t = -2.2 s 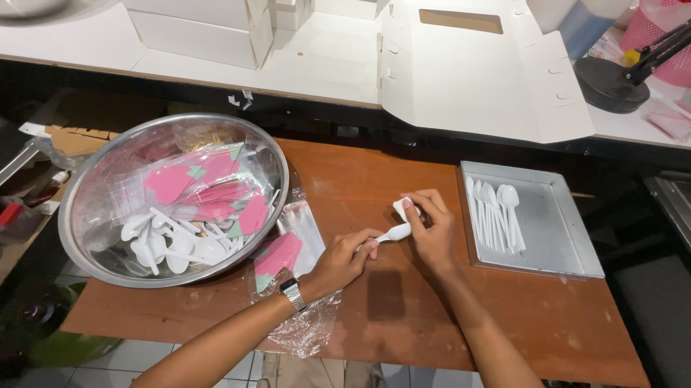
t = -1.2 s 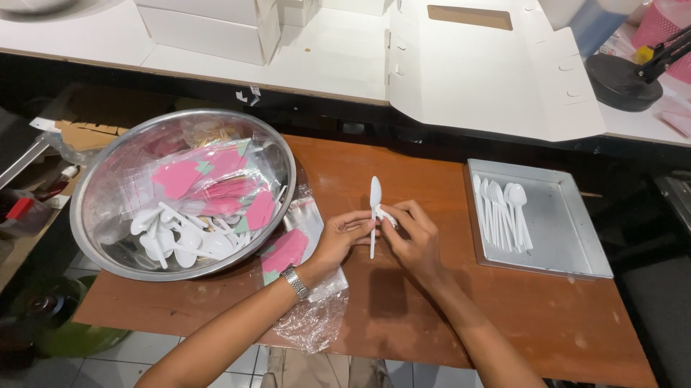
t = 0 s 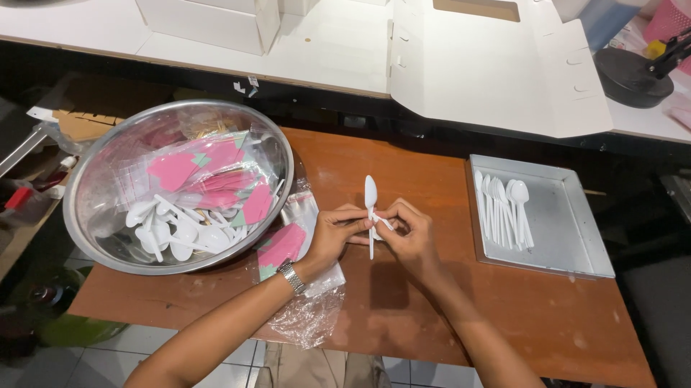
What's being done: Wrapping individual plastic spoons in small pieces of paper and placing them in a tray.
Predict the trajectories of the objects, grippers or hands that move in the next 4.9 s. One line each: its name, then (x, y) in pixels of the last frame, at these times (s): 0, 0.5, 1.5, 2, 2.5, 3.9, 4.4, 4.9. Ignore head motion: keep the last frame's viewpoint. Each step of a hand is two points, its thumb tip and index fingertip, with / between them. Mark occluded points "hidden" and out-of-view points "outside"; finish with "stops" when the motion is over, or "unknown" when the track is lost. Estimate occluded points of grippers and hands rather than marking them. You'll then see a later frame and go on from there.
white plastic spoon: (370, 211) (357, 199) (364, 206) (353, 193) (387, 198) (525, 208) (528, 203) (515, 200)
crumpled white tissue: (380, 225) (376, 233) (362, 214) (393, 239) (422, 217) (551, 214) (547, 215) (532, 214)
left hand: (376, 221)/(374, 209) (363, 205)/(362, 198) (364, 208)/(365, 200) (353, 194)/(355, 189) (371, 213)/(372, 203) (367, 215)/(373, 210) stops
right hand: (374, 223)/(375, 217) (369, 234)/(371, 230) (369, 221)/(362, 217) (387, 243)/(383, 242) (394, 222)/(394, 210) (534, 217)/(536, 216) (528, 211)/(534, 215) (514, 216)/(518, 212)

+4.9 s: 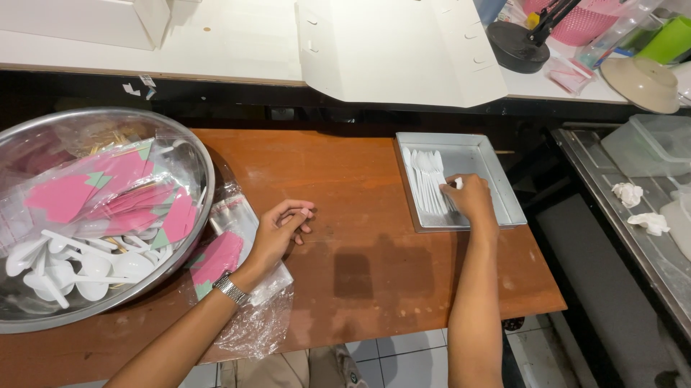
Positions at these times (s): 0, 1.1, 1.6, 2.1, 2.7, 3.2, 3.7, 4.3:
crumpled white tissue: (458, 183) (458, 175) (449, 180) (445, 178) (442, 177) (437, 172) (426, 164) (425, 147)
right hand: (443, 188)/(446, 183) (450, 182)/(449, 180) (441, 182)/(435, 178) (434, 178)/(432, 172) (434, 176)/(427, 172) (428, 170)/(420, 168) (409, 163)/(415, 165) (410, 146)/(413, 151)

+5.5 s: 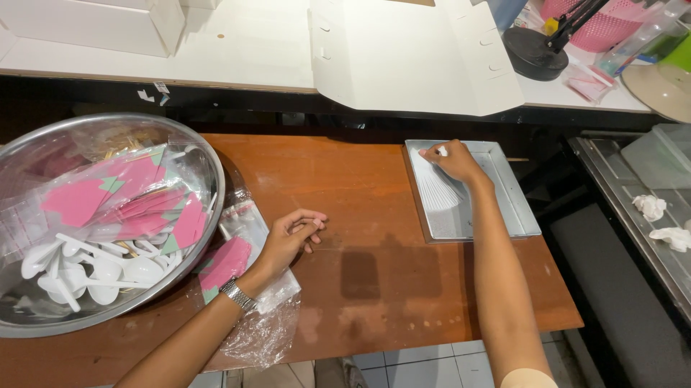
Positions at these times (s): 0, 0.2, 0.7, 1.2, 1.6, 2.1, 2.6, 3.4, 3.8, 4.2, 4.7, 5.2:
crumpled white tissue: (442, 151) (444, 151) (452, 160) (449, 160) (443, 157) (441, 155) (442, 153) (431, 164) (382, 207) (376, 216) (364, 212) (364, 217)
left hand: (320, 223)/(325, 217) (319, 222)/(325, 217) (320, 222)/(325, 217) (319, 222)/(325, 218) (319, 222)/(325, 217) (319, 223)/(325, 217) (319, 223)/(325, 218) (328, 229)/(332, 222) (302, 224)/(301, 223) (121, 268)/(137, 259) (97, 304)/(98, 293) (68, 266)/(88, 244)
right hand: (424, 155)/(424, 159) (424, 153)/(424, 161) (432, 153)/(432, 164) (426, 164)/(429, 158) (421, 170)/(424, 158) (415, 163)/(420, 158) (423, 146)/(424, 159) (437, 158)/(425, 152) (382, 209)/(371, 198) (372, 219)/(367, 213) (369, 214)/(364, 207) (365, 220)/(362, 212)

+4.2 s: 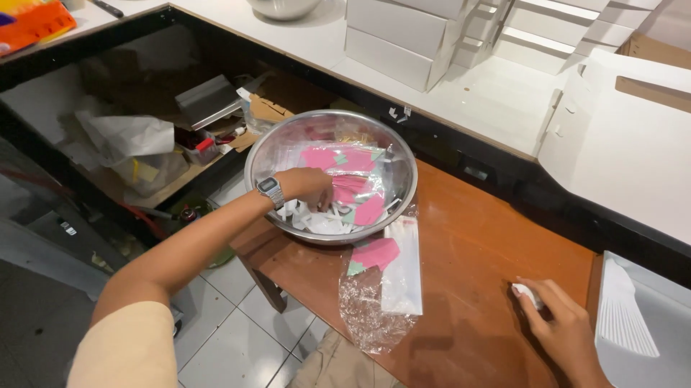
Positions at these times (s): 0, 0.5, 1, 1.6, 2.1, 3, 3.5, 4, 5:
crumpled white tissue: (526, 294) (515, 282) (513, 286) (546, 250) (511, 249) (489, 255) (520, 257) (487, 263) (536, 265)
white plastic spoon: hidden hidden (315, 197) (479, 242) (474, 258) (467, 267) (470, 255) (470, 268) (472, 253)
left hand: (312, 211)/(323, 211) (289, 224)/(294, 218) (297, 191)/(312, 185) (471, 256)/(479, 261) (469, 262)/(478, 272) (469, 271)/(477, 275) (465, 260)/(475, 268) (469, 272)/(478, 274) (463, 257)/(474, 266)
right hand: (520, 294)/(517, 285) (520, 287)/(518, 279) (513, 290)/(513, 281) (551, 261)/(560, 257) (510, 262)/(519, 252) (488, 265)/(487, 258) (522, 259)/(521, 251) (484, 270)/(480, 267) (534, 262)/(534, 253)

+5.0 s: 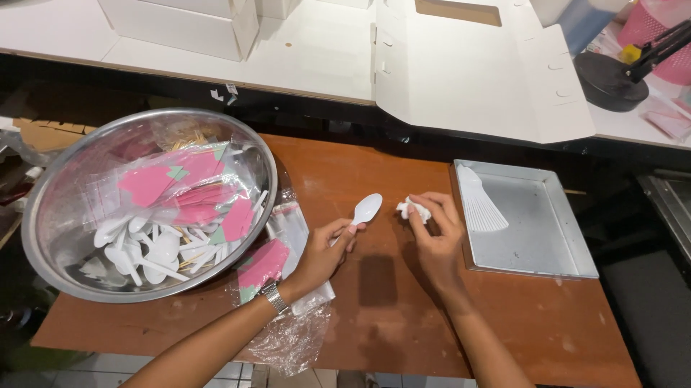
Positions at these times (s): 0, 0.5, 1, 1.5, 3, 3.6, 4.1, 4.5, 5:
crumpled white tissue: (412, 210) (374, 233) (392, 218) (374, 223) (423, 204) (423, 197) (377, 220) (387, 218) (398, 212)
white plastic spoon: (358, 220) (362, 232) (363, 222) (364, 229) (367, 218) (370, 221) (367, 216) (362, 214) (379, 211)
left hand: (353, 228)/(365, 231) (360, 240)/(364, 247) (358, 232)/(363, 225) (359, 235)/(370, 229) (356, 229)/(368, 219) (356, 230)/(369, 223) (362, 233)/(364, 214) (353, 227)/(361, 216) (378, 217)/(381, 208)
right hand: (410, 208)/(408, 200) (376, 234)/(372, 234) (388, 219)/(388, 211) (376, 227)/(367, 221) (422, 203)/(420, 193) (426, 197)/(427, 189) (377, 222)/(374, 212) (394, 217)/(394, 210) (392, 212)/(392, 203)

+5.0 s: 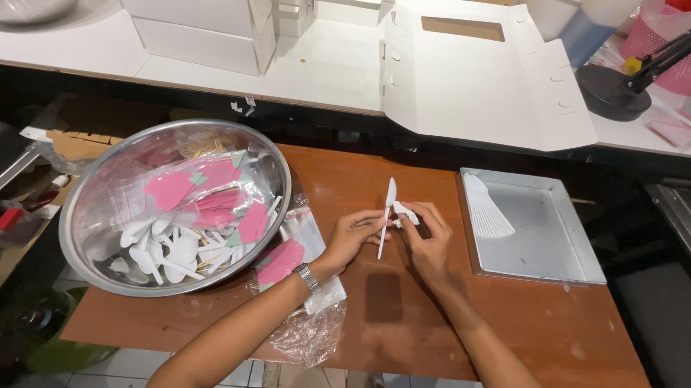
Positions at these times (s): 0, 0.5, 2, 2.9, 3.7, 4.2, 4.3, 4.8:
crumpled white tissue: (405, 213) (385, 228) (373, 258) (390, 227) (386, 221) (384, 224) (388, 220) (391, 222)
white plastic spoon: (387, 213) (375, 215) (365, 208) (377, 226) stops
left hand: (386, 219)/(389, 211) (375, 219)/(376, 212) (370, 213)/(367, 211) (378, 232)/(382, 238) (371, 233)/(380, 227) stops
right hand: (399, 214)/(400, 205) (379, 232)/(375, 223) (374, 256)/(365, 251) (395, 225)/(388, 222) (384, 230)/(381, 215) (382, 225)/(379, 214) (395, 215)/(393, 208) (402, 215)/(398, 210)

